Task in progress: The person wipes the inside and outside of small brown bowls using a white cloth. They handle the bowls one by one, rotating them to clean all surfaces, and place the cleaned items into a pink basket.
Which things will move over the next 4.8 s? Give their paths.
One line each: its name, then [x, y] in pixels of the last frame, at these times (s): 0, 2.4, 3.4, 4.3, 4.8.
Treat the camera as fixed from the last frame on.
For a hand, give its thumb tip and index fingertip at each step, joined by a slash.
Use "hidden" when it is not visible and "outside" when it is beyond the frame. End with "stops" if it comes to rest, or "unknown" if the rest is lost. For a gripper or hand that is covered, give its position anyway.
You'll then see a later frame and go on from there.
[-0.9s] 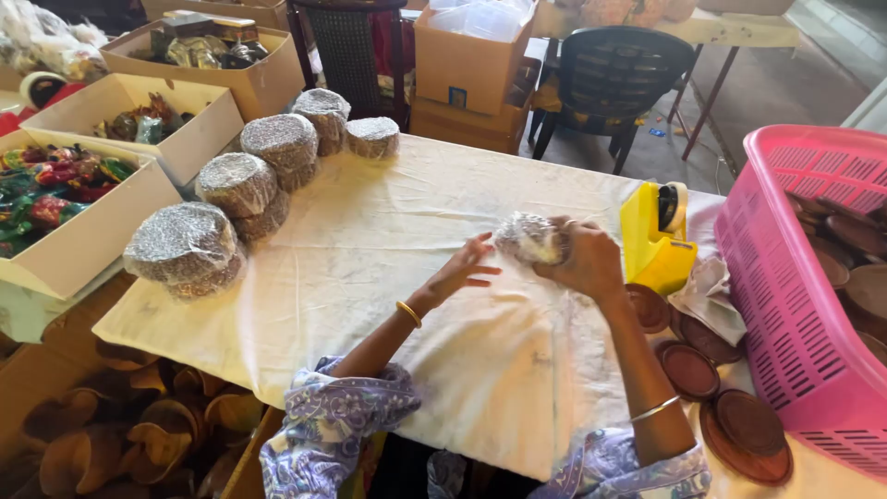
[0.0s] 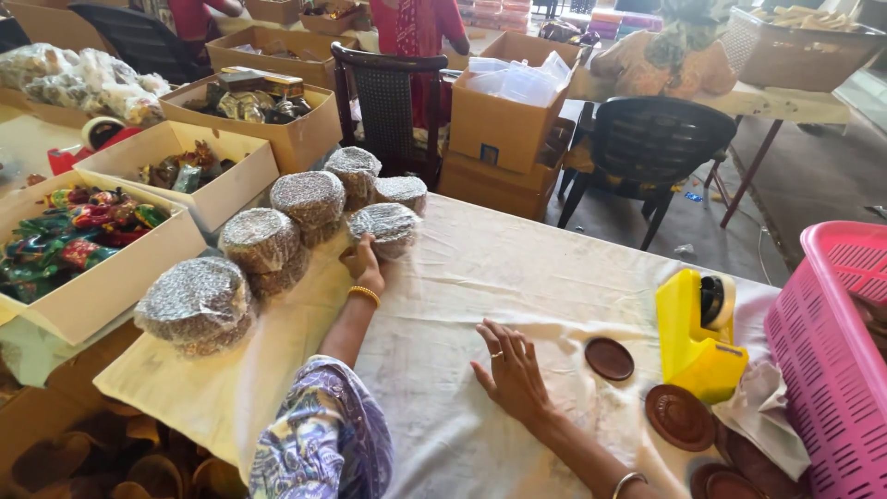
brown wooden bowl: hidden [16, 416] [581, 348] [593, 330] [593, 340]
white wiping cloth: [761, 413] [761, 413] [760, 383] [569, 327] [597, 322]
left hand: [368, 233]/[351, 245] [58, 457]/[62, 425] [555, 345]/[583, 331] [577, 353]/[552, 301] [581, 380]/[577, 305]
right hand: [473, 363]/[482, 324] outside/[712, 478] [750, 385]/[757, 368] [558, 333]/[565, 333] [589, 336]/[579, 328]

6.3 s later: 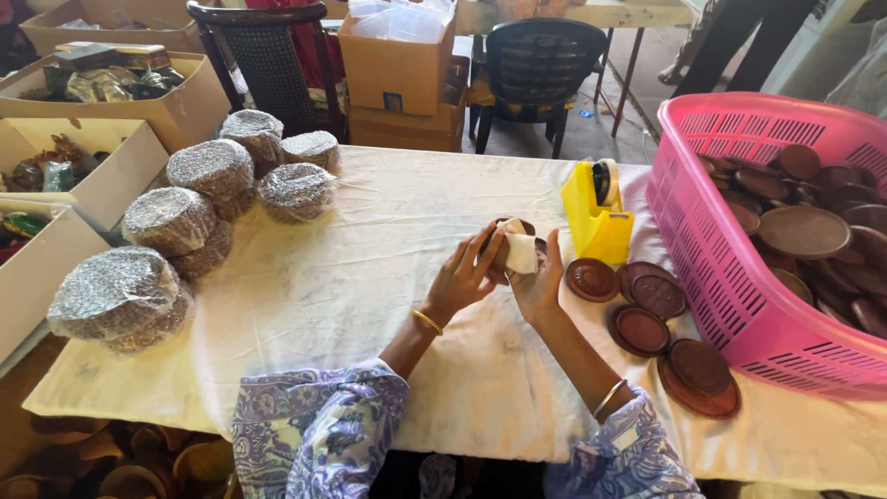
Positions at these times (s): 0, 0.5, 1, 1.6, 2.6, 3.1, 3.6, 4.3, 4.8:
brown wooden bowl: [507, 247] [495, 239] [468, 243] [478, 277] [480, 258] [491, 264] [488, 264] [485, 268] [461, 244]
white wiping cloth: [521, 249] [487, 233] [499, 235] [485, 255] [492, 252] [500, 263] [486, 268] [486, 271] [512, 260]
left hand: [492, 274]/[499, 228] [484, 273]/[466, 208] [441, 226]/[451, 208] [465, 234]/[503, 241] [478, 238]/[494, 240] [482, 247]/[498, 245] [468, 237]/[492, 247] [467, 240]/[493, 257] [433, 227]/[454, 262]
right hand: [554, 230]/[511, 228] [470, 277]/[484, 261] [517, 240]/[509, 232] [496, 269]/[484, 250] [504, 271]/[502, 260] [486, 274]/[487, 266] [502, 285]/[496, 278] [492, 295]/[490, 288] [517, 247]/[522, 233]

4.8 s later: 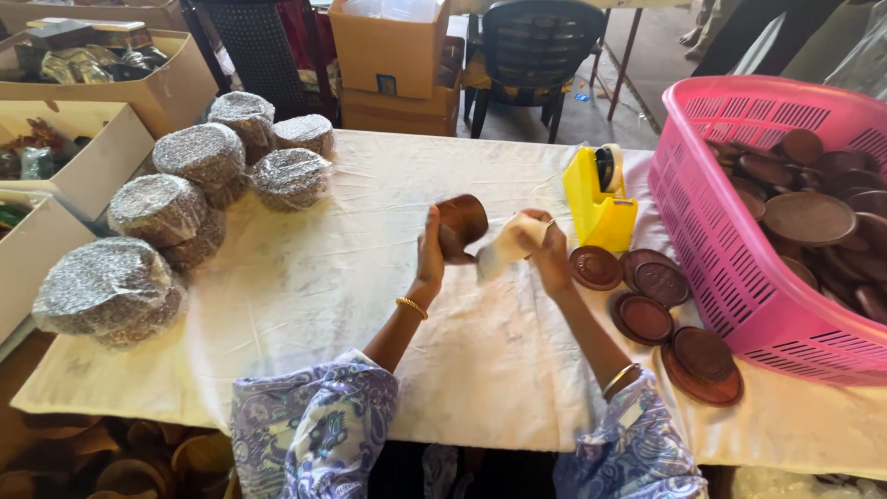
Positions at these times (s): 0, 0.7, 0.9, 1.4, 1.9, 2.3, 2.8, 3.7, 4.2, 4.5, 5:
brown wooden bowl: [459, 227] [417, 221] [439, 230] [422, 226] stops
white wiping cloth: [509, 244] [497, 290] [498, 267] [510, 226] [488, 223] [478, 228] [493, 225] [490, 235] [499, 236] [494, 246] [492, 237]
left hand: [427, 210]/[448, 245] [383, 211]/[416, 226] [410, 220]/[415, 216] [484, 225]/[474, 203] [469, 218]/[466, 214] [455, 210]/[458, 210] [452, 209]/[458, 209] [466, 215]/[480, 208] [469, 248]/[488, 231] [474, 232]/[482, 215] [476, 235]/[474, 223]
right hand: [514, 231]/[518, 216] [497, 260]/[520, 267] [497, 246]/[508, 245] [533, 206]/[531, 195] [510, 229]/[530, 197] [489, 254]/[497, 228] [511, 228]/[509, 211] [501, 228]/[498, 214] [486, 250]/[514, 195] [496, 250]/[498, 234] [501, 240]/[502, 222]

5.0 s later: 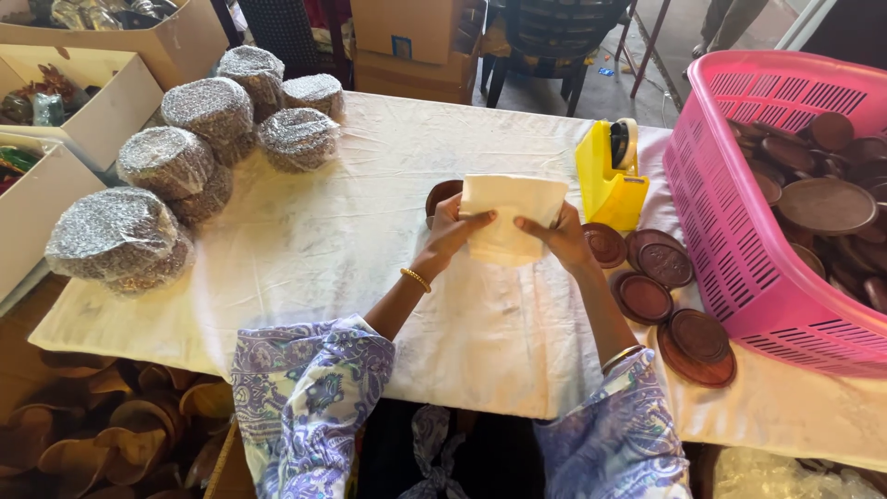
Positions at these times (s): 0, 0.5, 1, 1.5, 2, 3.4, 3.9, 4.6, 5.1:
brown wooden bowl: [443, 198] [443, 198] [443, 198] [443, 198] [443, 198] [497, 201] [504, 201] [508, 199] [508, 188]
white wiping cloth: [510, 218] [508, 230] [503, 232] [499, 234] [497, 219] [491, 217] [485, 218] [493, 224] [489, 205]
left hand: [494, 214]/[492, 202] [489, 213]/[487, 212] [463, 202]/[480, 193] [484, 217]/[479, 208] [490, 209]/[479, 187] [491, 241]/[484, 170] [486, 244]/[490, 173] [481, 231]/[492, 175] [493, 234]/[479, 165]
right hand: [519, 221]/[522, 202] [529, 226]/[530, 227] [525, 237]/[539, 240] [529, 234]/[523, 232] [493, 230]/[506, 216] [511, 240]/[497, 231] [490, 238]/[488, 225] [485, 249]/[486, 232] [485, 237]/[496, 223]

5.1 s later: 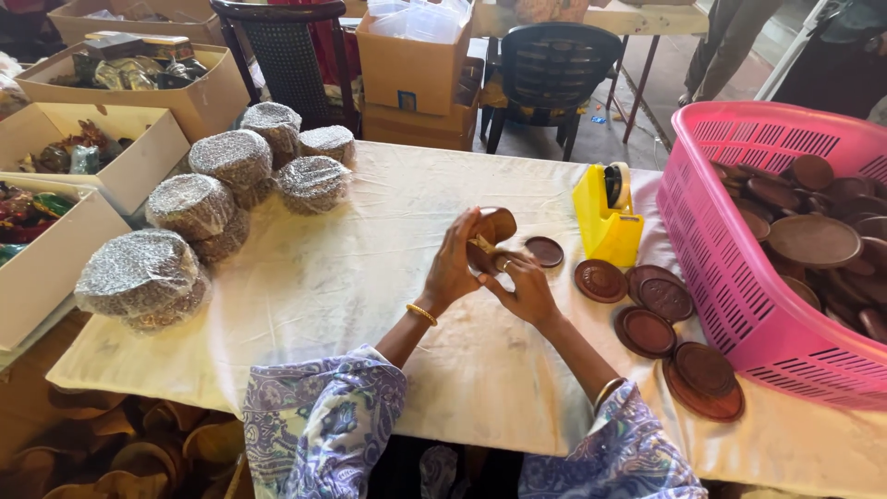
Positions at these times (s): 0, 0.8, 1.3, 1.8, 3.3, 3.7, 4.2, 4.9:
brown wooden bowl: [491, 236] [497, 233] [510, 246] [507, 248] [497, 258] [489, 256] [482, 239] [504, 268]
white wiping cloth: [484, 247] [489, 239] [491, 245] [495, 246] [515, 229] [501, 235] [512, 235] [520, 235]
left hand: [489, 274]/[472, 210] [491, 265]/[483, 212] [508, 285]/[483, 210] [508, 288]/[485, 210] [512, 293]/[491, 223] [508, 279]/[482, 215] [453, 232]/[481, 223] [491, 260]/[503, 260]
right hand: [481, 277]/[491, 263] [485, 270]/[486, 240] [486, 270]/[487, 250] [490, 263]/[490, 251] [522, 240]/[518, 226] [514, 255]/[510, 241] [521, 258]/[517, 244] [528, 264]/[520, 242]

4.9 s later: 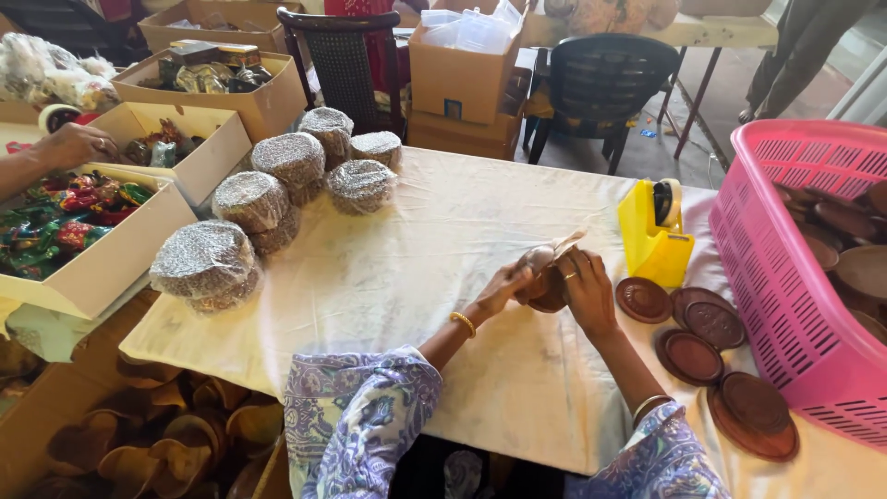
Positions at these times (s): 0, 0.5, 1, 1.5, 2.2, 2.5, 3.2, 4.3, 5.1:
brown wooden bowl: [542, 280] [538, 272] [541, 278] [544, 277] [519, 247] [546, 255] [546, 261] [548, 255] [552, 277]
white wiping cloth: [561, 248] [570, 247] [554, 241] [552, 250] [581, 241] [582, 249] [576, 236] [589, 271] [578, 261]
left hand: [529, 270]/[541, 272] [541, 272]/[530, 242] [542, 282]/[538, 245] [545, 291]/[538, 248] [499, 238]/[494, 222] [528, 254]/[523, 234] [535, 255]/[529, 238] [523, 248]/[526, 231] [536, 265]/[536, 244]
right hand: [567, 278]/[561, 255] [567, 266]/[568, 250] [556, 265]/[562, 246] [565, 276]/[564, 245] [576, 266]/[584, 240] [566, 267]/[600, 234] [571, 257]/[591, 228] [568, 275]/[589, 243] [603, 259]/[575, 248]

